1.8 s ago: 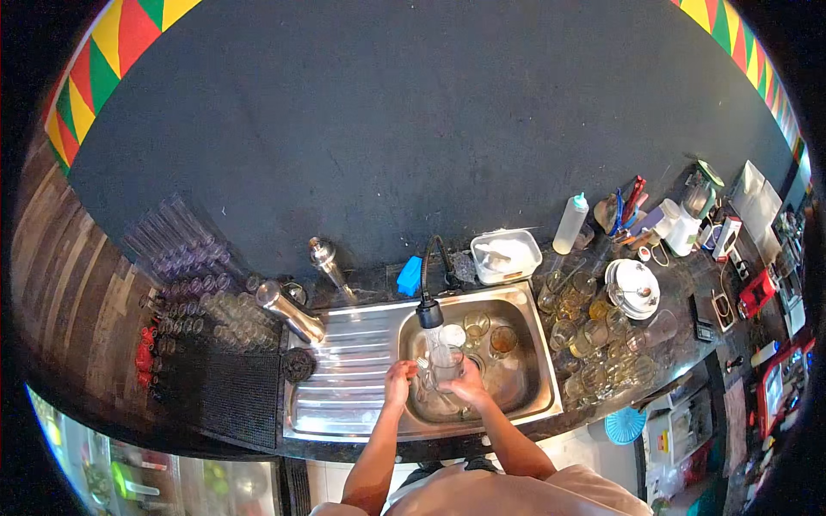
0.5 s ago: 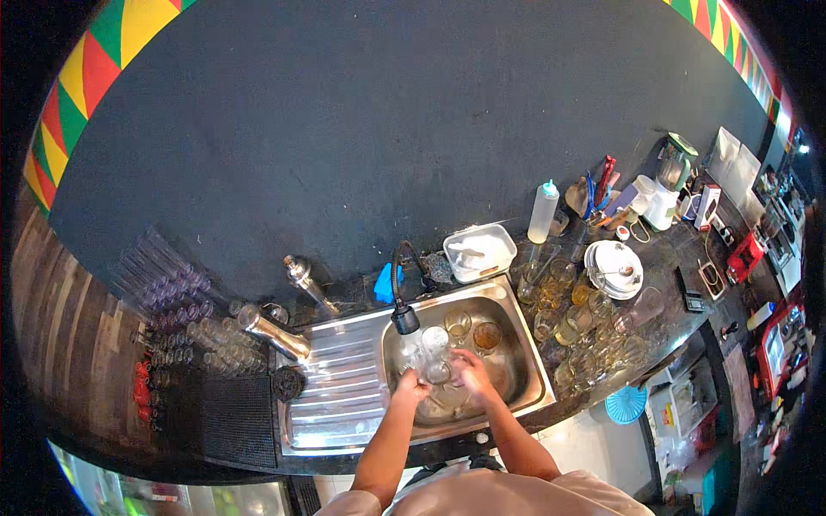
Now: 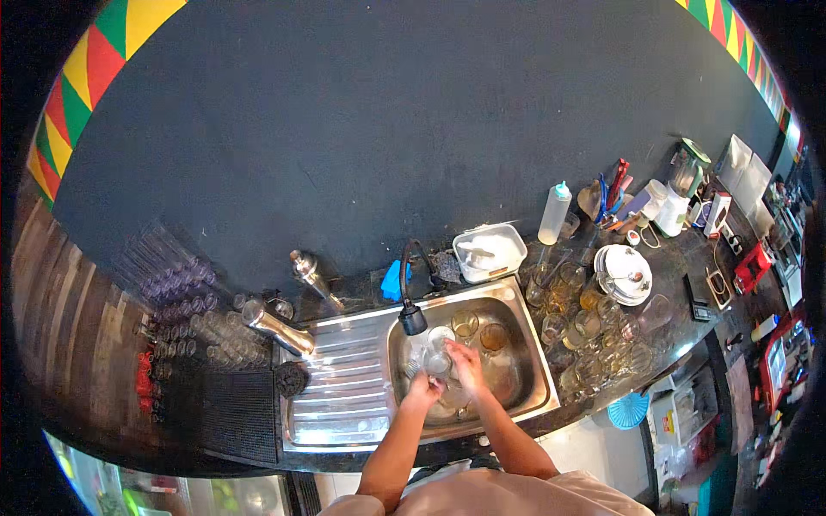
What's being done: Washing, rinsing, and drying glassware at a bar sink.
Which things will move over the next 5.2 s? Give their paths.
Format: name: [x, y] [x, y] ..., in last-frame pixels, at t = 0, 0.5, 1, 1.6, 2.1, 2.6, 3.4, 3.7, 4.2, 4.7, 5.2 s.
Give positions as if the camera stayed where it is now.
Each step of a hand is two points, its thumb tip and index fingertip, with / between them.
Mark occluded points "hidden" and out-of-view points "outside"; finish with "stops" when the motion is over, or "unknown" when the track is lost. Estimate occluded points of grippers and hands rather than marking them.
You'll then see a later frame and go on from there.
clear glass mug: [438, 362] [429, 371] [448, 357] [435, 368] [438, 362] [438, 368] [442, 372] [443, 372] [437, 373] [444, 387] [437, 407]
left hand: [428, 363]/[433, 363] [405, 372]/[407, 370] [431, 351]/[430, 347] [420, 354]/[431, 352] [437, 382]/[424, 349] [422, 387]/[417, 362] [421, 389]/[419, 366] [428, 391]/[423, 365] [435, 389]/[423, 365] [429, 373]/[446, 373] [425, 388]/[441, 390]
right hand: [451, 350]/[448, 344] [442, 344]/[427, 345] [445, 365]/[454, 353] [453, 350]/[451, 358] [461, 345]/[459, 358] [461, 349]/[461, 361] [470, 351]/[466, 365] [465, 352]/[463, 362] [461, 351]/[456, 362] [465, 351]/[459, 353] [414, 345]/[410, 356]

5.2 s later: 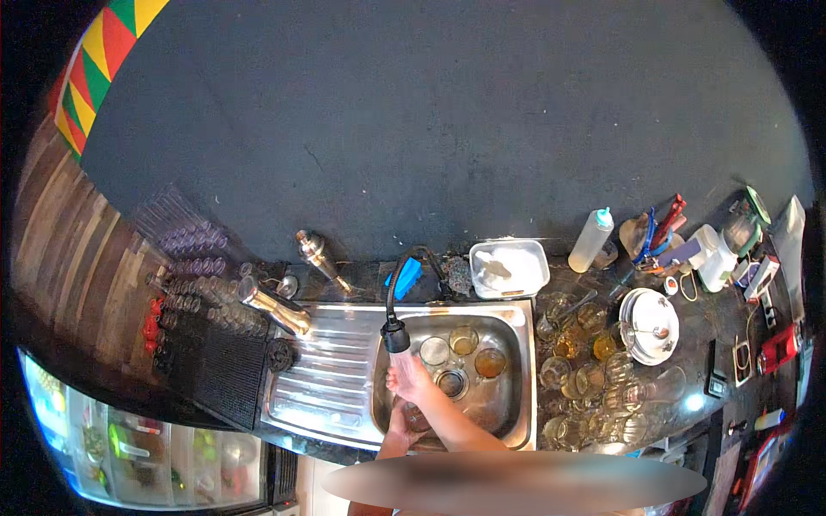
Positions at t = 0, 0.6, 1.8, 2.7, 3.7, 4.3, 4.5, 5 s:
clear glass mug: [414, 417] [416, 399] [421, 401] [352, 388] [206, 376] [194, 350] stops
left hand: [406, 395]/[424, 400] [399, 386]/[423, 382] [408, 379]/[426, 386] [341, 424]/[327, 384] [201, 392]/[189, 381] [171, 353]/[167, 351] stops
right hand: [404, 351]/[397, 361] [436, 312]/[443, 301] [436, 410]/[436, 393] [363, 393]/[361, 387] [197, 386]/[195, 369] [180, 360]/[184, 341] stops

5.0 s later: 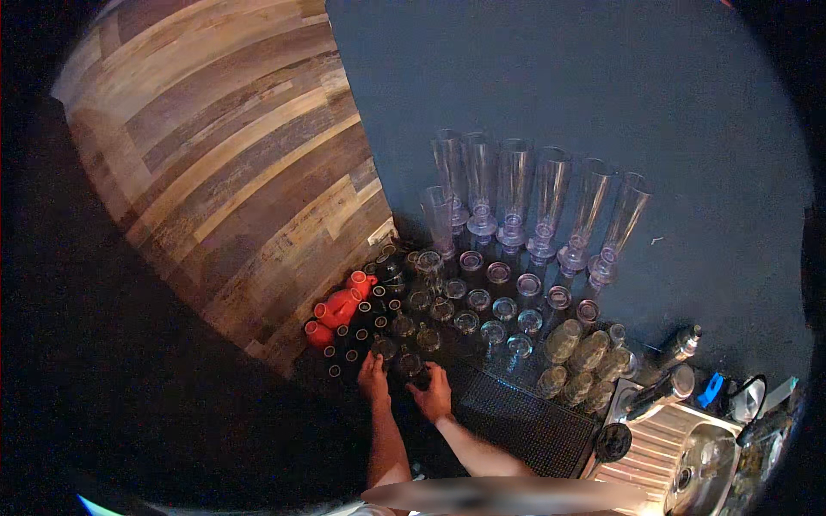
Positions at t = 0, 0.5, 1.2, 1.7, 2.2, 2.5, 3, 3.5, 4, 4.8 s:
glass mug with amber residue: [714, 464] [714, 464] [714, 464] [714, 464] [714, 464] [714, 464] [714, 464] [688, 486] [678, 480] [680, 471]
left hand: [379, 355]/[371, 351] [374, 358]/[363, 355] outside outside outside outside outside [685, 509]/[690, 488] [688, 496]/[690, 474] [692, 487]/[692, 462]
right hand: [413, 387]/[430, 365] [459, 413]/[468, 403] outside outside outside outside [686, 474]/[685, 471] [696, 497]/[697, 498] [721, 418]/[723, 411] [727, 445]/[726, 434]

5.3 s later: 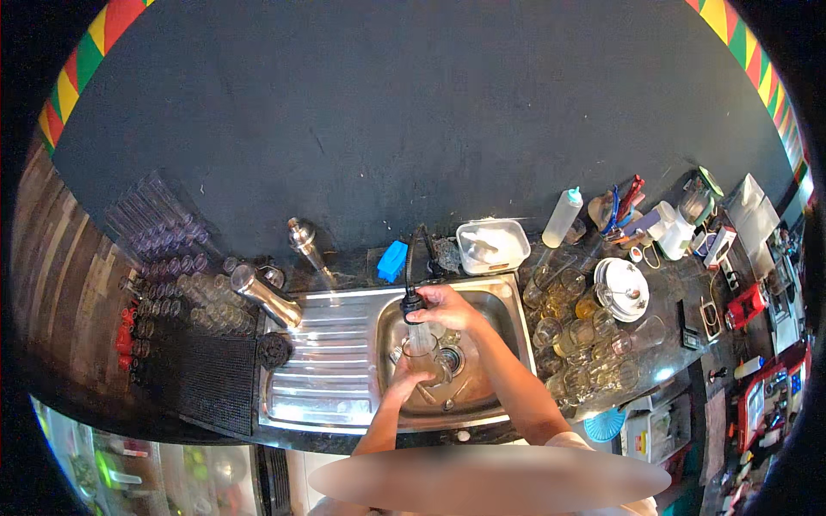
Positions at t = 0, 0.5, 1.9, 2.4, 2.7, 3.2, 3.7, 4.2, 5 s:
glass mug with amber residue: [421, 355] [425, 355] [441, 362] [442, 368] [438, 368] [425, 359] [423, 359] [428, 365] [422, 379]
black flexible faucet spray head: [413, 307] [426, 308] [432, 308] [429, 307] [429, 306] [418, 303] stops
left hand: [433, 375]/[422, 348] [429, 356]/[431, 352] [431, 354]/[445, 354] [431, 361]/[447, 358] [446, 367]/[446, 356] [436, 370]/[426, 342] [436, 368]/[426, 340] [433, 364]/[420, 345] [410, 370]/[425, 371]
right hand: [413, 317]/[411, 305] [420, 317]/[421, 306] [430, 319]/[427, 300] [427, 320]/[424, 299] [425, 318]/[424, 300] [418, 314]/[419, 295] [418, 315]/[418, 296] [447, 292]/[446, 285] [442, 275]/[449, 283]

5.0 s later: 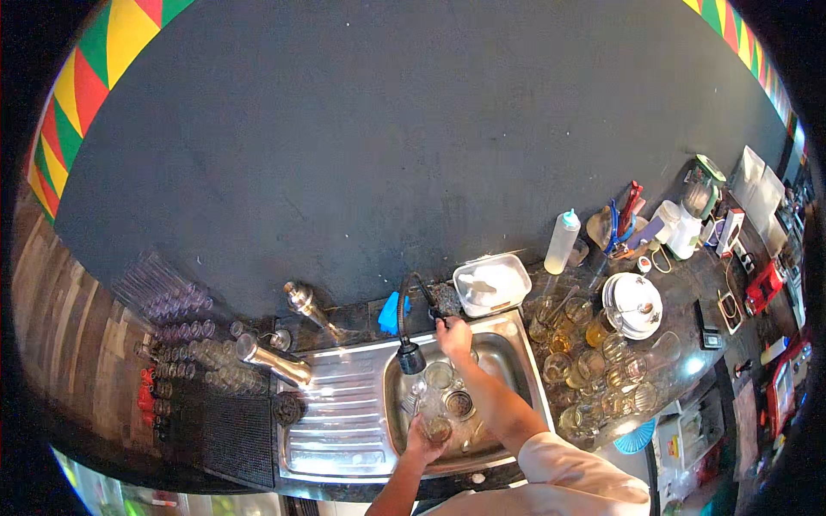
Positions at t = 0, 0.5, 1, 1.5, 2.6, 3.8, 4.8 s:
glass mug with amber residue: [434, 423] [449, 436] [452, 432] [437, 421] [420, 424] [462, 417] [451, 419]
soapy white dishcloth: [481, 288] [469, 288] [469, 296] [483, 334] [426, 437] [469, 405] [468, 424]
left hand: [420, 417]/[436, 416] [436, 423]/[448, 423] [438, 423]/[447, 422] [409, 414]/[433, 408] [409, 420]/[427, 415] [451, 406]/[442, 402] [429, 404]/[448, 397]
right hand: [441, 321]/[448, 328] [465, 290]/[477, 273] [461, 286]/[468, 284] [485, 337]/[472, 328] [439, 443]/[437, 433] [474, 386]/[470, 377] [469, 421]/[459, 413]

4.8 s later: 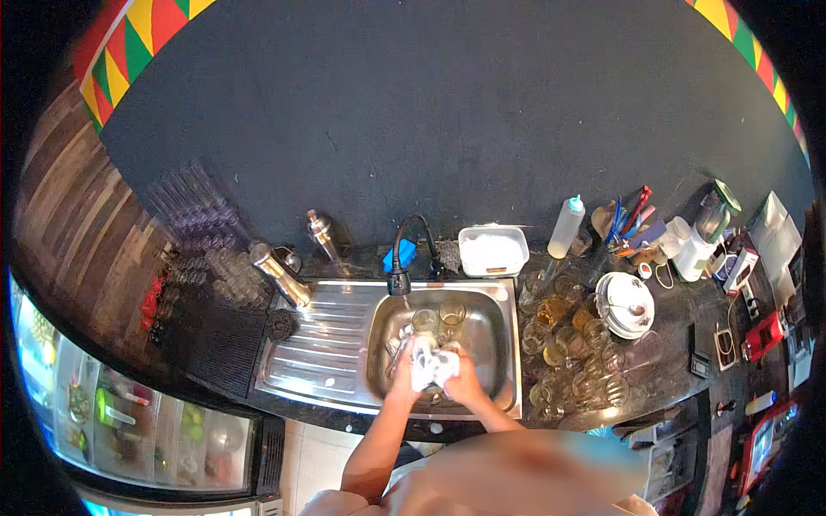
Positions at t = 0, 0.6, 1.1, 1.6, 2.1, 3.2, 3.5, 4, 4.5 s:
glass mug with amber residue: [427, 361] [432, 363] [448, 350] [446, 350] [432, 356] [430, 356] [432, 362] [419, 371] [395, 369]
soapy white dishcloth: [440, 365] [412, 350] [414, 341] [409, 338] [413, 350] [457, 349] [460, 350] [447, 358] [427, 369]
left hand: [410, 341]/[430, 339] [398, 339]/[416, 333] [405, 330]/[417, 328] [403, 328]/[418, 327] [400, 329]/[435, 327] [418, 329]/[441, 333] [422, 336]/[440, 340] [418, 350]/[439, 348] [397, 345]/[415, 346]
right hand: [442, 364]/[435, 354] [439, 368]/[439, 351] [441, 352]/[464, 331] [445, 352]/[453, 335] [434, 360]/[428, 343] [454, 354]/[451, 337] [453, 359]/[452, 348] [439, 366]/[437, 354] [425, 375]/[420, 362]

